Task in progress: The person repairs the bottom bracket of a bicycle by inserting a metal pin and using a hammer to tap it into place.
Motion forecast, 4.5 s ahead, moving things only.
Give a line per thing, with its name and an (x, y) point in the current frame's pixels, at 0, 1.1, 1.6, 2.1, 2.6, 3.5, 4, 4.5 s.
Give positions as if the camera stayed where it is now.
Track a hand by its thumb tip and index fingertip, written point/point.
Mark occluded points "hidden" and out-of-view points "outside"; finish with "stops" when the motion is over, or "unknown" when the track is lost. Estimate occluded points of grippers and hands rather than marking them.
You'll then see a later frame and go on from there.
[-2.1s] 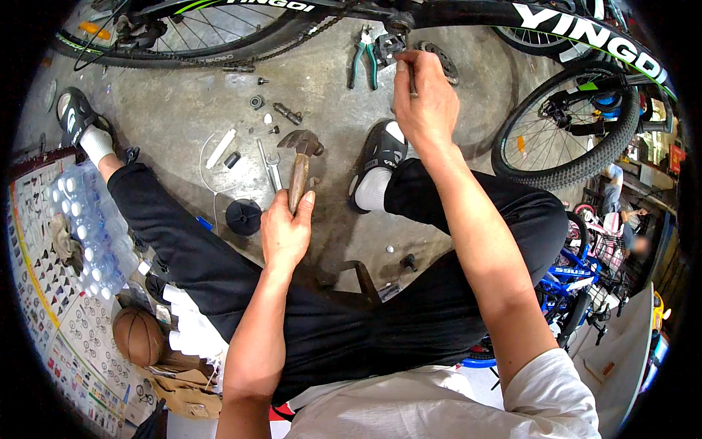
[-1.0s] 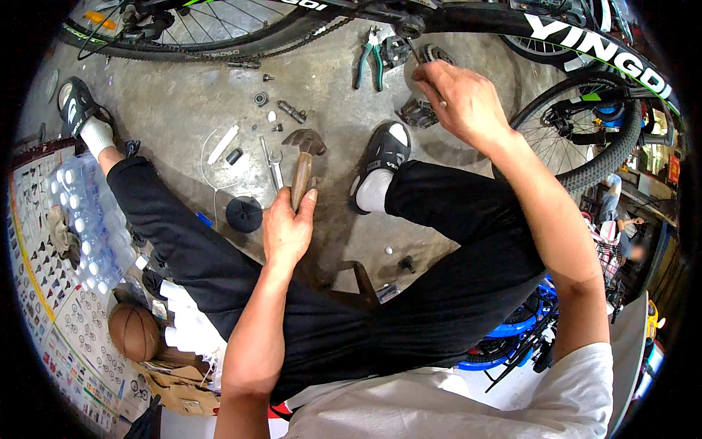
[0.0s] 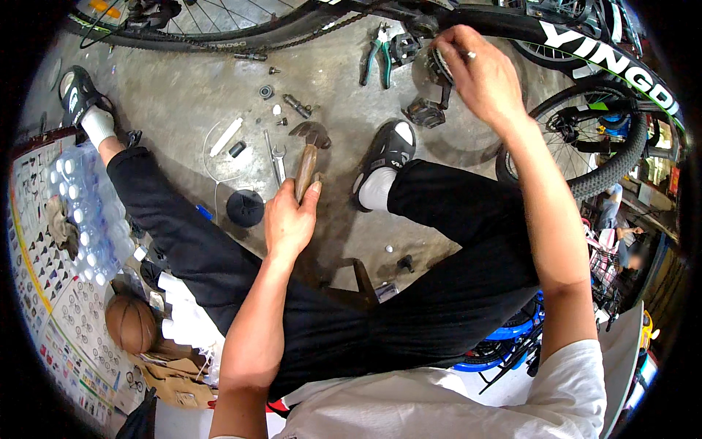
claw hammer with wooden handle: (308, 161) (303, 144) (477, 24) (463, 35) (468, 10) (410, 34) (530, 28) (545, 16)
metal pin punch: (461, 50) (456, 18) (446, 14) (443, 16) (440, 18) (439, 21) (445, 16) (439, 16)
left hand: (317, 183)/(297, 194) (315, 177)/(291, 188) (502, 75)/(431, 71) (467, 73)/(409, 59) (473, 58)/(406, 53) (407, 69)/(351, 63) (532, 71)/(475, 41) (543, 55)/(499, 21)
right hand: (443, 46)/(449, 41) (442, 26)/(451, 24) (440, 24)/(446, 19) (433, 30)/(439, 23) (436, 33)/(441, 21) (432, 28)/(435, 19) (433, 26)/(439, 22) (424, 24)/(430, 19)

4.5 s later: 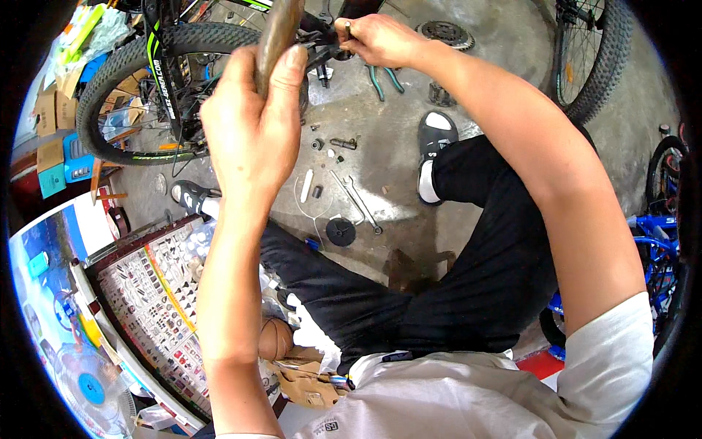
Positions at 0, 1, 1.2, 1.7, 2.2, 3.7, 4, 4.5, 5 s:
claw hammer with wooden handle: (280, 27) (305, 46) (281, 17) (264, 11) (293, 28) (323, 189) (337, 190) (353, 191) (360, 195)
metal pin punch: (347, 31) (340, 33) (349, 27) (349, 28) (345, 29) (351, 42) (348, 45) (354, 87) (353, 93)
left hand: (299, 54)/(274, 69) (315, 69)/(286, 82) (311, 33)/(275, 45) (309, 28)/(273, 47) (322, 54)/(287, 60) (333, 214)/(336, 225) (347, 214)/(345, 226) (362, 214)/(355, 228) (367, 215)/(362, 224)
right hand: (342, 47)/(345, 38) (342, 44)/(347, 36) (344, 42)/(347, 34) (342, 42)/(349, 36) (343, 46)/(346, 36) (346, 54)/(348, 45) (348, 53)/(348, 45) (363, 86)/(352, 78) (363, 89)/(359, 85)

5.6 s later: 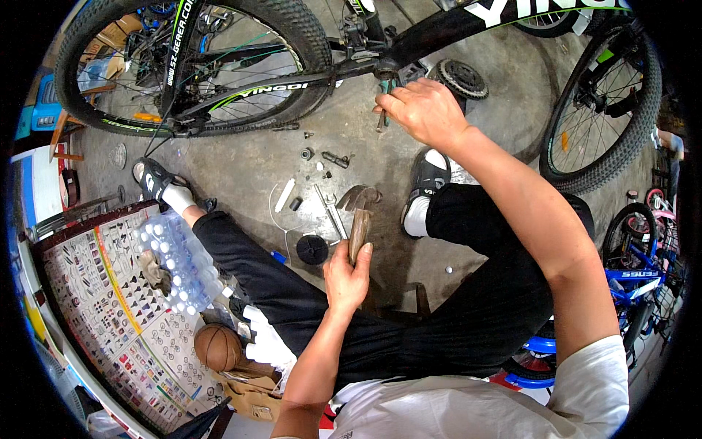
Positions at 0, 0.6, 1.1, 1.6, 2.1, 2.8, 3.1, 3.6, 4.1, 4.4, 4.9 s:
claw hammer with wooden handle: (360, 221) (337, 202) (342, 167) (288, 174) (242, 216) (327, 145) (276, 193) (302, 196) (275, 353) (278, 179) (310, 197)
metal pin punch: (384, 111) (382, 102) (364, 102) (360, 100) (367, 98) (383, 104) (380, 120) (374, 106) (369, 102) (375, 115) (371, 103)
left hand: (368, 244)/(355, 253) (350, 230)/(337, 227) (352, 194)/(339, 189) (329, 206)/(316, 191) (310, 232)/(290, 209) (338, 182)/(321, 184) (320, 212)/(296, 200) (334, 221)/(320, 220) (337, 232)/(315, 229) (320, 201)/(303, 203) (331, 224)/(322, 227)
right hand: (395, 110)/(391, 103) (383, 101)/(384, 94) (373, 104)/(374, 93) (373, 101)/(372, 87) (378, 98)/(376, 88) (392, 108)/(391, 100) (379, 123)/(381, 116) (376, 104)/(380, 96) (375, 99)/(375, 92) (379, 117)/(379, 112) (372, 101)/(378, 95)

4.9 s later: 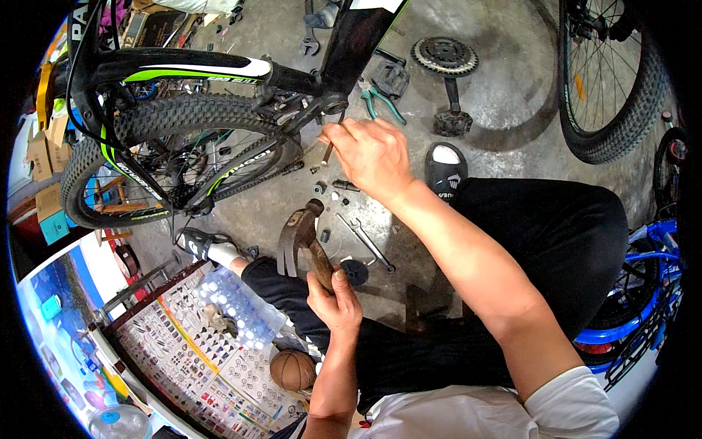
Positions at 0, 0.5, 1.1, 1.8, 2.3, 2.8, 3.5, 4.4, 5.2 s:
claw hammer with wooden handle: (311, 248) (316, 251) (304, 238) (306, 228) (262, 236) (253, 252) (311, 222) (251, 226) (371, 248)
metal pin punch: (330, 147) (327, 149) (323, 154) (322, 150) (318, 145) (323, 152) (329, 145) (324, 155) (386, 117)
left hand: (335, 270)/(333, 270) (337, 259)/(327, 252) (332, 257)/(316, 250) (334, 246)/(320, 241) (298, 268)/(294, 259) (294, 262)/(295, 258) (331, 237)/(321, 233) (284, 246)/(290, 246) (385, 268)/(372, 265)
right hand: (330, 145)/(334, 136) (339, 145)/(334, 133) (333, 151)/(329, 139) (336, 145)/(329, 136) (330, 140)/(327, 130) (330, 143)/(329, 137) (338, 145)/(332, 132) (337, 142)/(331, 135) (363, 117)/(365, 110)

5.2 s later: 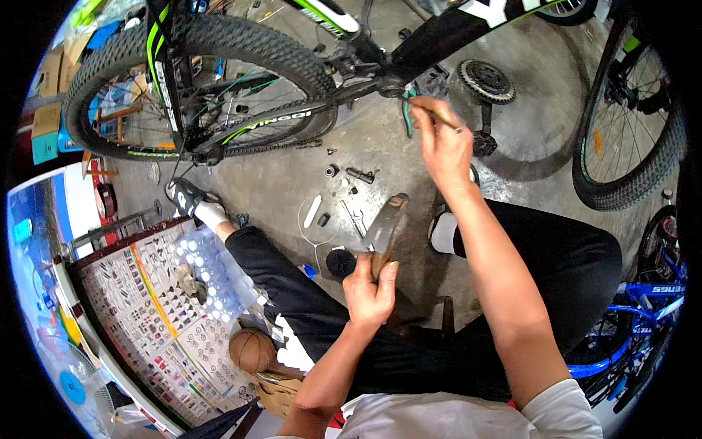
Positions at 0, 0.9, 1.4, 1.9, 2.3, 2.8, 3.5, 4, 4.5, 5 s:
claw hammer with wooden handle: (383, 239) (389, 249) (343, 127) (404, 53) (383, 94) (339, 111) (319, 172) (329, 163) (333, 125) (350, 241)
metal pin punch: (435, 116) (430, 97) (414, 75) (404, 75) (403, 79) (421, 89) (417, 90) (399, 90) (393, 101) (411, 137)
left hand: (394, 262)/(379, 257) (395, 269)/(382, 267) (349, 175)/(328, 170) (398, 128)/(364, 111) (379, 145)/(346, 129) (325, 146)/(302, 143) (320, 201)/(304, 198) (327, 188)/(306, 197) (321, 160)/(297, 163) (355, 257)/(352, 271)
right hand: (414, 110)/(417, 104) (414, 97)/(417, 94) (404, 87)/(413, 84) (397, 86)/(405, 77) (392, 89)/(396, 69) (409, 92)/(414, 81) (402, 96)/(410, 91) (394, 100)/(397, 87) (390, 113)/(391, 101) (410, 141)/(414, 134)

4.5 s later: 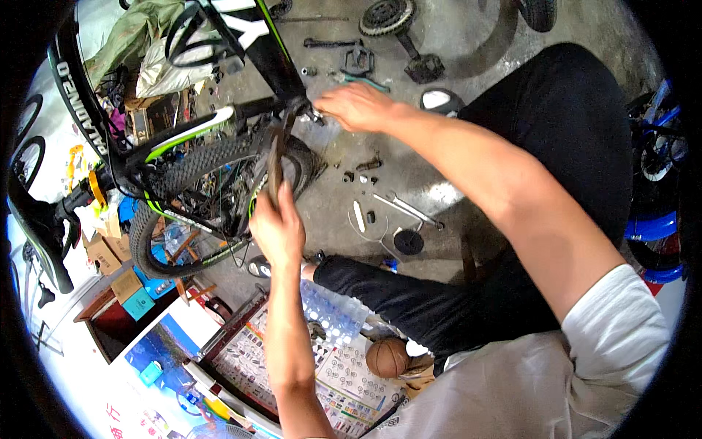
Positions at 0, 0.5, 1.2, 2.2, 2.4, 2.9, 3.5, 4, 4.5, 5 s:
claw hammer with wooden handle: (275, 167) (382, 223) (413, 193) (396, 207) stops
metal pin punch: (317, 108) (356, 117) (333, 80) (302, 117) (308, 111) (313, 107) (301, 105) (307, 106) (341, 112) (322, 111)
left hand: (282, 193)/(276, 204) (392, 234)/(401, 246) (428, 204)/(435, 209) (402, 207)/(414, 209) (399, 206)/(411, 208) stops
right hand: (322, 117)/(317, 109) (358, 121)/(357, 113) (347, 90)/(343, 86) (305, 123)/(312, 119) (312, 119)/(318, 116) (318, 116)/(323, 113) (304, 114)/(307, 111) (309, 114)/(310, 112) (340, 122)/(349, 116) (325, 125)/(334, 116)

